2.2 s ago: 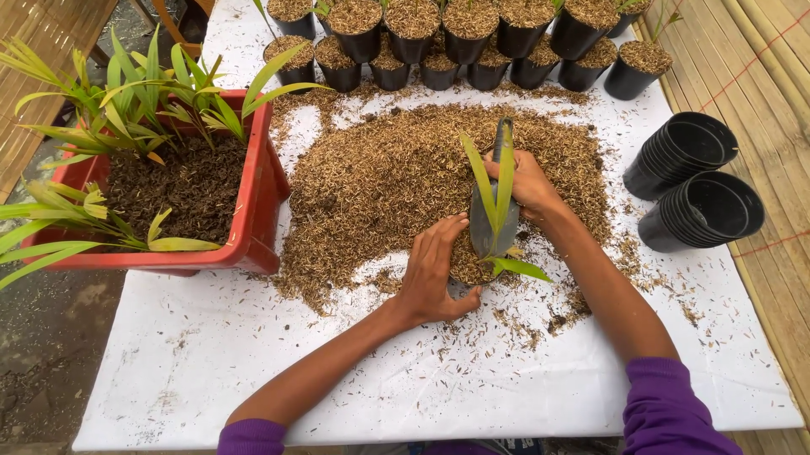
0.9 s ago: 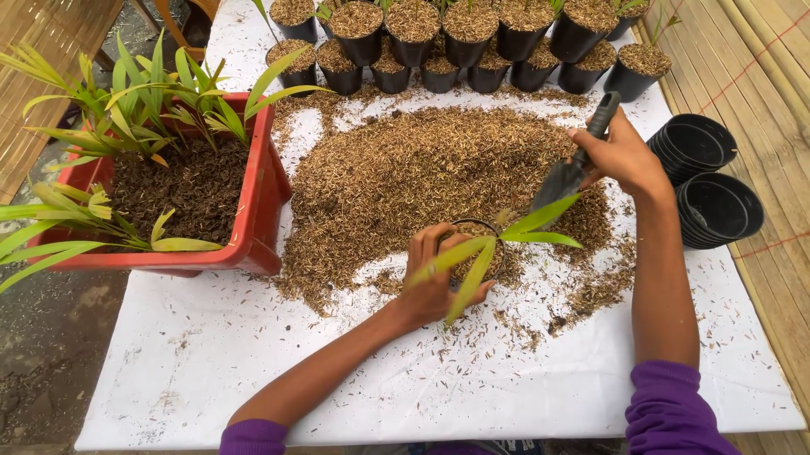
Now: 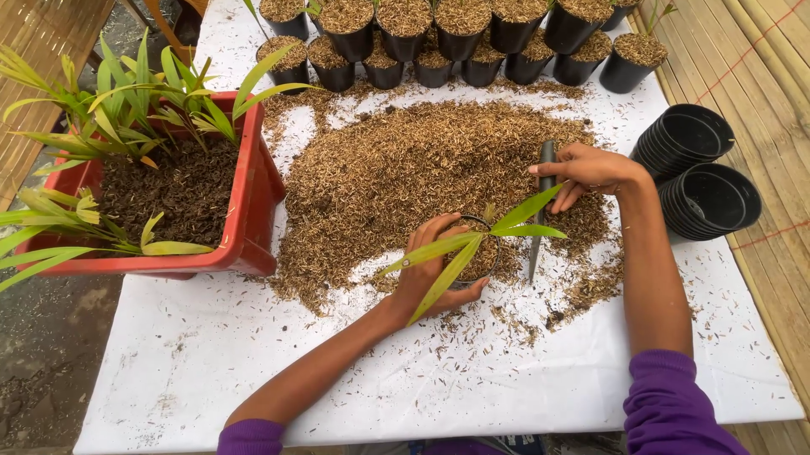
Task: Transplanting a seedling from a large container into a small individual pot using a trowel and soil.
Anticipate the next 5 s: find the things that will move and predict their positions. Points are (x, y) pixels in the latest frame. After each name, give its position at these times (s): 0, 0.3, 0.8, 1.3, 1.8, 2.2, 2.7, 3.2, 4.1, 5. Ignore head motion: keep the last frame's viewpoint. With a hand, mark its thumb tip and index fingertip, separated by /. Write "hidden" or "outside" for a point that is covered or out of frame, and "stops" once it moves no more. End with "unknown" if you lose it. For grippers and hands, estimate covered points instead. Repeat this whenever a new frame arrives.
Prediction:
dark gray garden trowel: (542, 209) (521, 207) (516, 188) (519, 174) (521, 168) (522, 167) (522, 166) (524, 167) (534, 168) (523, 186)
left hand: (488, 281)/(469, 230) (492, 279)/(467, 224) (475, 254)/(474, 238) (470, 248)/(469, 238) (470, 265)/(466, 247) (470, 266)/(465, 249) (457, 251)/(460, 252) (453, 247)/(457, 248) (457, 243)/(461, 244) (459, 245)/(463, 246)
right hand: (535, 172)/(536, 187) (514, 174)/(517, 190) (516, 154)/(519, 173) (534, 140)/(531, 155) (547, 129)/(536, 144) (548, 126)/(536, 140) (546, 128)/(535, 140) (548, 125)/(534, 138) (560, 121)/(544, 133) (533, 153)/(531, 147)

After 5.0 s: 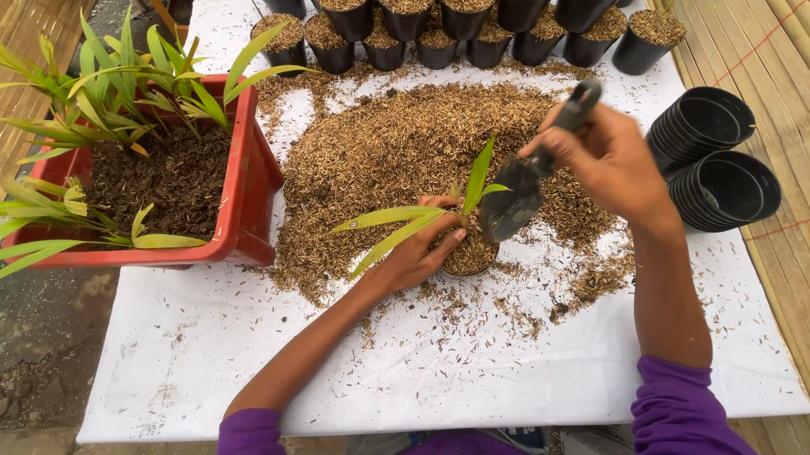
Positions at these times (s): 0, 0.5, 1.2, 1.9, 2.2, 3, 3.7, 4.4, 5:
dark gray garden trowel: (532, 174) (530, 194) (521, 190) (535, 162) (529, 165) (519, 172) (516, 187) (519, 196) (517, 188)
left hand: (463, 236)/(466, 236) (468, 237)/(469, 234) (467, 239)/(470, 231) (470, 235)/(463, 215) (470, 237)/(458, 203) (463, 244)/(458, 214) (469, 239)/(466, 207) stops
right hand: (542, 139)/(541, 133) (539, 203)/(522, 175) (523, 191)/(514, 171) (535, 157)/(533, 138) (527, 161)/(524, 143) (517, 168)/(517, 150) (507, 180)/(509, 167) (513, 186)/(516, 175) (511, 152)/(513, 149)

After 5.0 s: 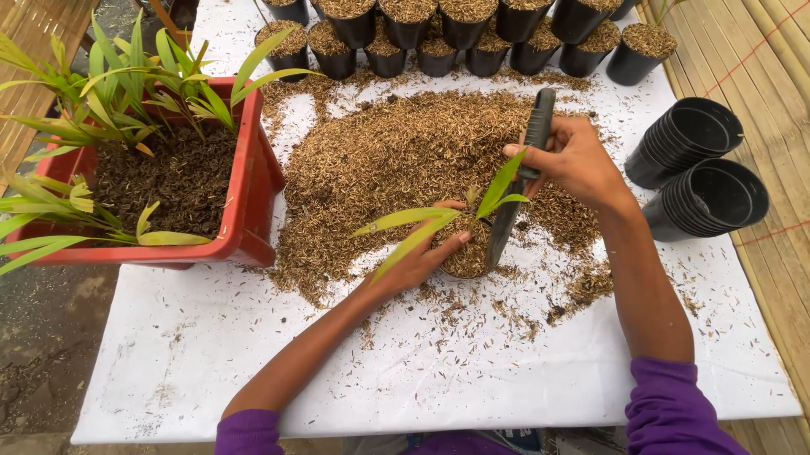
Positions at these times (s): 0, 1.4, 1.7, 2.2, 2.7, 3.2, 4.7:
dark gray garden trowel: (516, 190) (506, 186) (562, 146) (560, 163) (529, 163) (532, 164) (564, 160)
left hand: (467, 239)/(466, 211) (473, 265)/(464, 207) (481, 283)/(474, 206) (473, 282)/(459, 187) (468, 295)/(472, 199) (458, 291)/(475, 205) (476, 279)/(463, 200)
right hand: (511, 154)/(513, 152) (502, 145)/(508, 145) (571, 89)/(581, 108) (569, 117)/(574, 135) (549, 127)/(547, 138) (547, 130)/(543, 132) (589, 121)/(582, 119)

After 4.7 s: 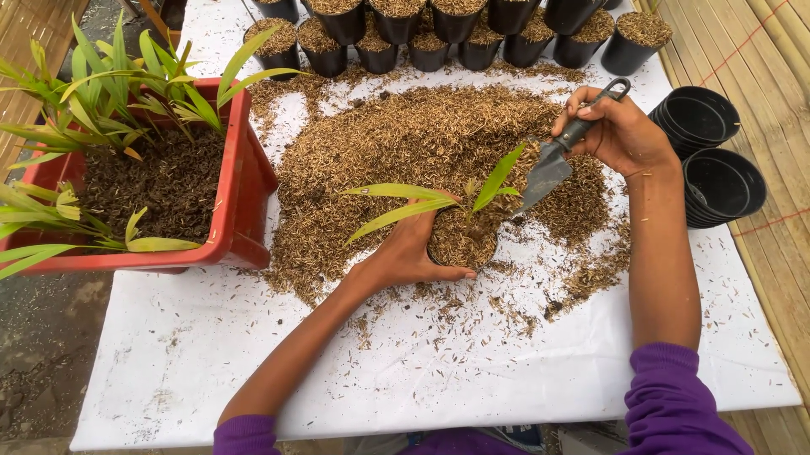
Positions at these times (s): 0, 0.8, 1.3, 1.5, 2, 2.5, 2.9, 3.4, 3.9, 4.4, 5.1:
dark gray garden trowel: (557, 154) (558, 153) (556, 155) (550, 161) (535, 170) (537, 169) (539, 169) (540, 172) (543, 172) (539, 172) (517, 171)
left hand: (470, 278)/(456, 198) (471, 278)/(452, 197) (471, 277)/(455, 198) (470, 280)/(455, 198) (468, 284)/(450, 200) (465, 286)/(454, 206) (459, 289)/(452, 214) (462, 288)/(457, 213) (463, 283)/(459, 210) (460, 287)/(455, 216) (462, 288)/(452, 205)
right hand: (582, 114)/(574, 113) (581, 112)/(576, 113) (586, 120)/(579, 119) (576, 123)/(569, 121) (554, 131)/(544, 126) (555, 131)/(546, 125) (559, 132)/(551, 125) (562, 134)/(554, 126) (564, 132)/(556, 125) (558, 134)/(552, 127) (543, 130)/(540, 124)

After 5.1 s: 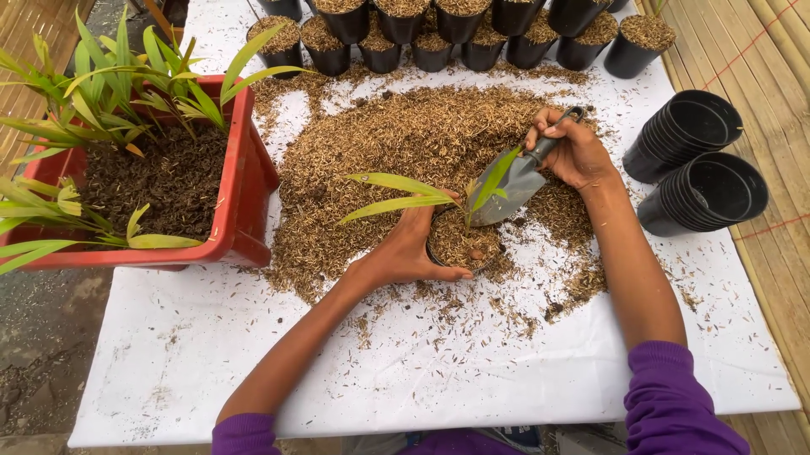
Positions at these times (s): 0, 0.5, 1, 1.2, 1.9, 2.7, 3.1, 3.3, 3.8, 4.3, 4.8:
dark gray garden trowel: (519, 172) (508, 169) (566, 185) (544, 200) (556, 231) (479, 230) (469, 207) (472, 204) (481, 194) (521, 161) (510, 172)
small black pot with green seedling: (463, 241) (463, 241) (464, 240) (464, 243) (433, 209) (423, 200) (433, 222) (450, 256) (452, 260) (451, 240) (452, 238)
left hand: (463, 288)/(454, 204) (463, 287)/(454, 200) (470, 278)/(466, 204) (464, 286)/(464, 202) (446, 251)/(428, 169) (436, 239)/(413, 149) (438, 268)/(428, 171) (450, 299)/(459, 208) (443, 306)/(459, 236) (447, 276)/(454, 201) (434, 266)/(434, 184)
right hand: (545, 131)/(543, 125) (535, 131)/(531, 126) (562, 135)/(555, 151) (541, 151)/(533, 168) (571, 192)/(558, 193) (500, 196)/(488, 195) (476, 196)/(466, 194) (476, 191)/(466, 189) (509, 169)/(498, 161) (561, 141)/(552, 131) (553, 155)/(540, 143)

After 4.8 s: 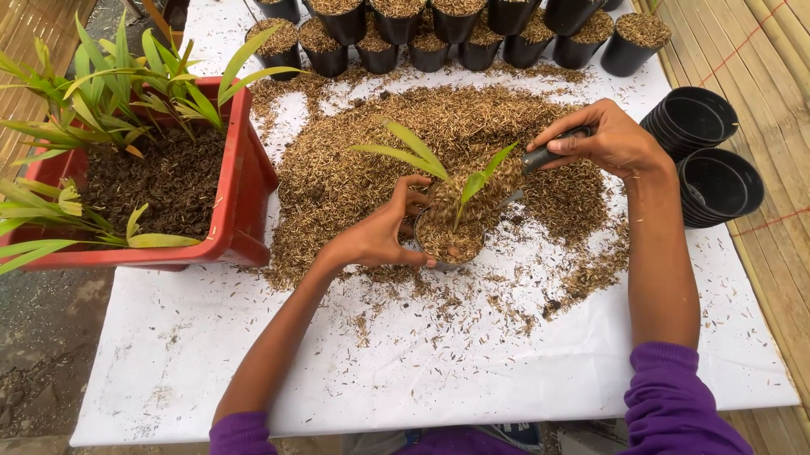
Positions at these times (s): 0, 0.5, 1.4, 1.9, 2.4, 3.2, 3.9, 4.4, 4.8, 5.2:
dark gray garden trowel: (506, 171) (508, 163) (486, 173) (479, 171) (474, 172) (467, 175) (465, 172) stops
left hand: (431, 265)/(431, 183) (428, 271)/(435, 193) (407, 231)/(419, 186) (407, 228)/(417, 197) (408, 232)/(421, 197) (400, 211)/(415, 183) (402, 210)/(413, 181) (424, 233)/(426, 184) (422, 246)/(423, 176) (415, 239)/(423, 192)
right hand: (549, 153)/(536, 141) (554, 149)/(541, 135) (533, 154)/(519, 140) (535, 151)/(523, 136) (533, 154)/(518, 139) (523, 157)/(508, 141) (523, 157)/(507, 139) (522, 150)/(509, 132) stops

